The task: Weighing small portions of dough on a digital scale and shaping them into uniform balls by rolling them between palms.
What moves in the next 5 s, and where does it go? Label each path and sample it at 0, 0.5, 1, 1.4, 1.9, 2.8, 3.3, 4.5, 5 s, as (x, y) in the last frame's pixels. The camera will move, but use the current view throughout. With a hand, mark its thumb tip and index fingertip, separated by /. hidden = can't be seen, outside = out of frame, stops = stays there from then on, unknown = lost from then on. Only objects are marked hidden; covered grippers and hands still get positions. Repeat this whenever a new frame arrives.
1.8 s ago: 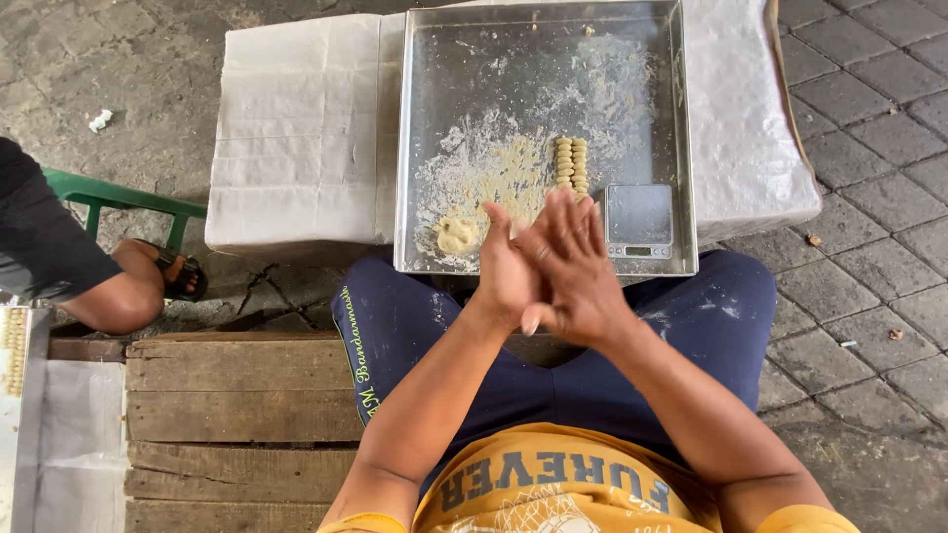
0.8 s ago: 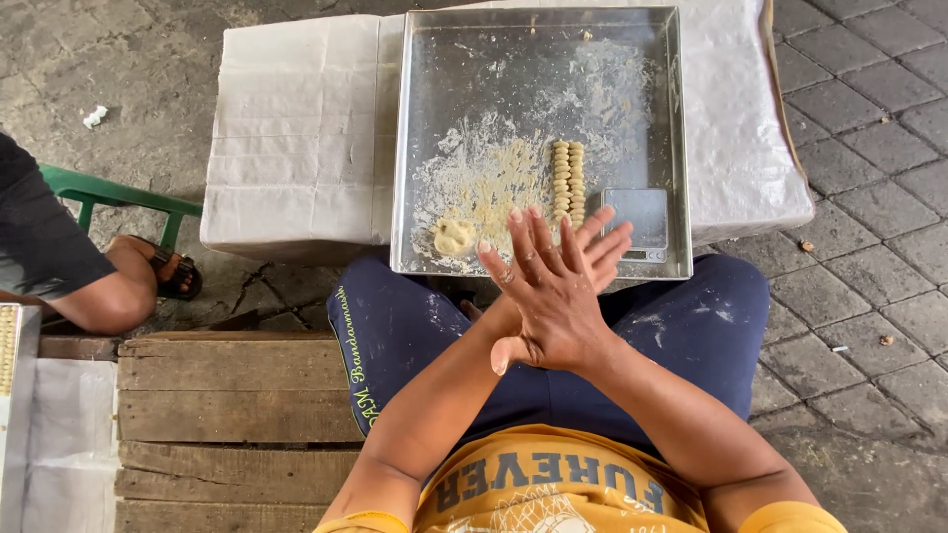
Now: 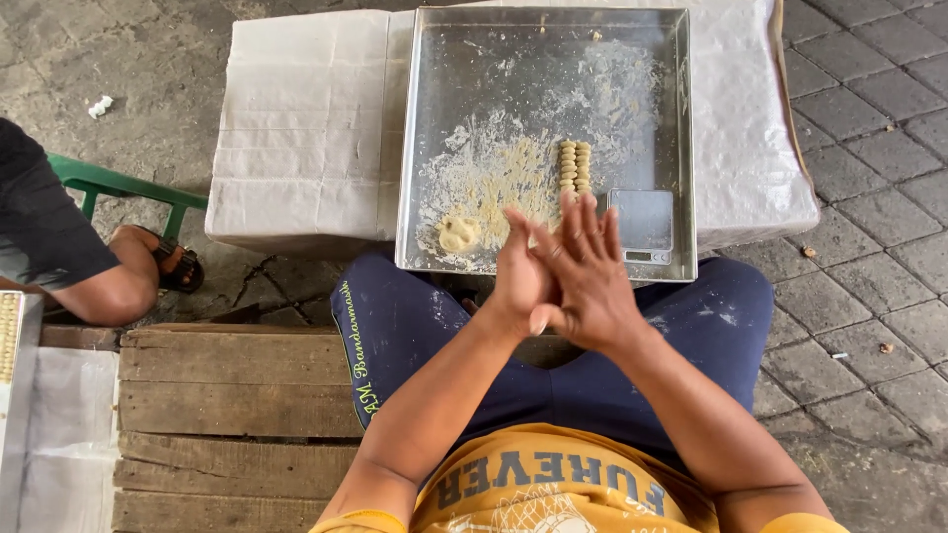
left hand: (500, 206)/(589, 196) (484, 206)/(582, 190) (504, 211)/(588, 193) (519, 243)/(604, 233) (529, 227)/(620, 241) (497, 205)/(581, 194) (506, 221)/(589, 199) (507, 206)/(587, 193) (503, 354)/(520, 214)
right hand: (528, 332)/(526, 218) (504, 377)/(502, 263) (487, 395)/(481, 265) (517, 346)/(542, 204) (543, 314)/(581, 178) (498, 382)/(504, 257) (513, 368)/(520, 233) (514, 367)/(519, 233) (540, 327)/(560, 183)

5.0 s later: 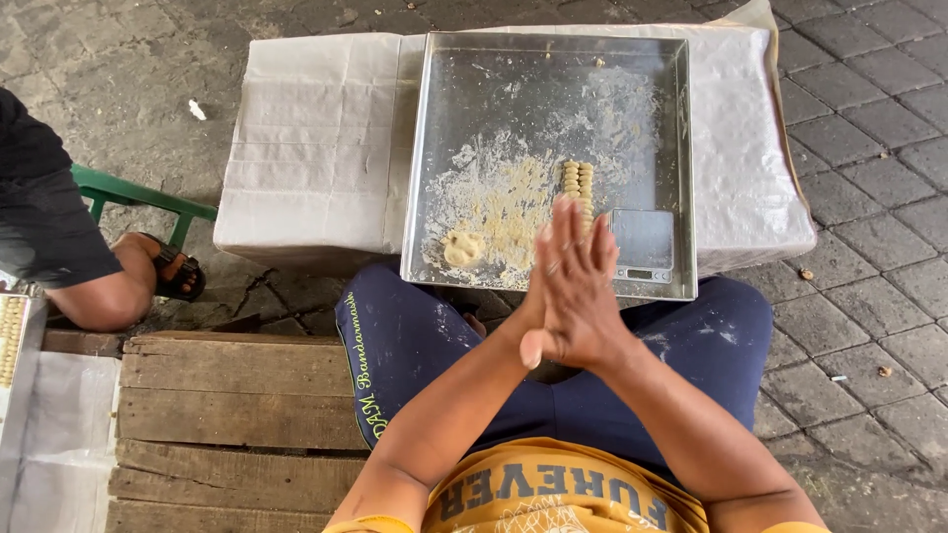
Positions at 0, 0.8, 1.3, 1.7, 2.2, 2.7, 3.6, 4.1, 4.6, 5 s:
large dough lump: (462, 247) (462, 247) (462, 247) (462, 247) (462, 247) (462, 247) (467, 247) (509, 263) (516, 268) (523, 273)
small rolled dough piece: hidden hidden (550, 278) (568, 260) (584, 246) (580, 245) (568, 261) stops
left hand: (511, 365)/(530, 230) (522, 231)/(616, 231) (496, 233)/(582, 224) (474, 265)/(540, 253) (459, 263)/(514, 251) (463, 261)/(514, 251) (487, 265)/(474, 232) (509, 254)/(510, 246) (500, 263)/(543, 261) (471, 265)/(532, 261)
right hand: (547, 339)/(570, 201) (531, 326)/(553, 203) (546, 275)/(536, 249) (533, 318)/(518, 316) (572, 248)/(573, 238) (575, 247)/(577, 243) (557, 264)/(563, 254) (529, 276)/(537, 243) (501, 298)/(504, 269) (495, 296)/(506, 309)

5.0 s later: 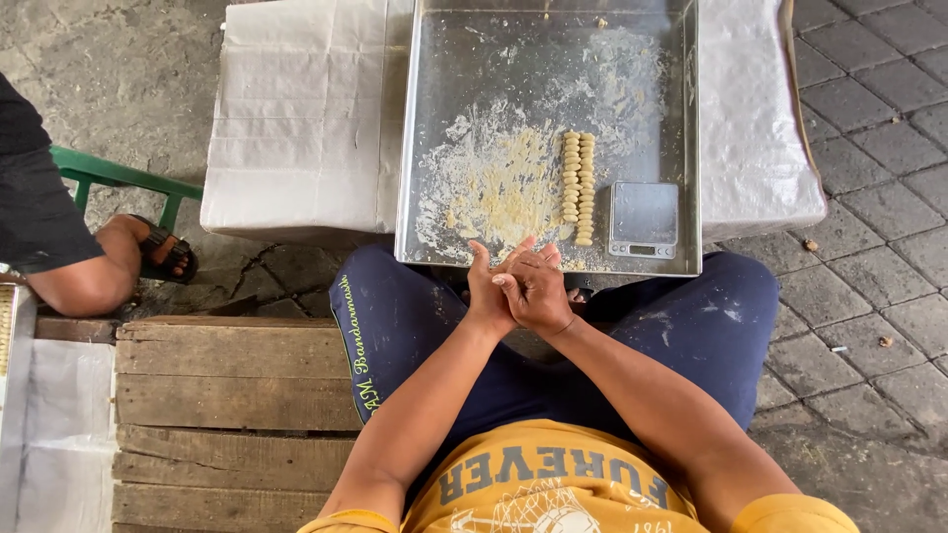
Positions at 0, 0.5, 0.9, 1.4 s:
left hand: (467, 242)/(531, 236) (552, 261)/(531, 217) (531, 247)/(528, 264) (521, 264)/(514, 265)
right hand: (493, 274)/(505, 287) (564, 232)/(558, 196) (540, 252)/(544, 224) (522, 271)/(522, 254)

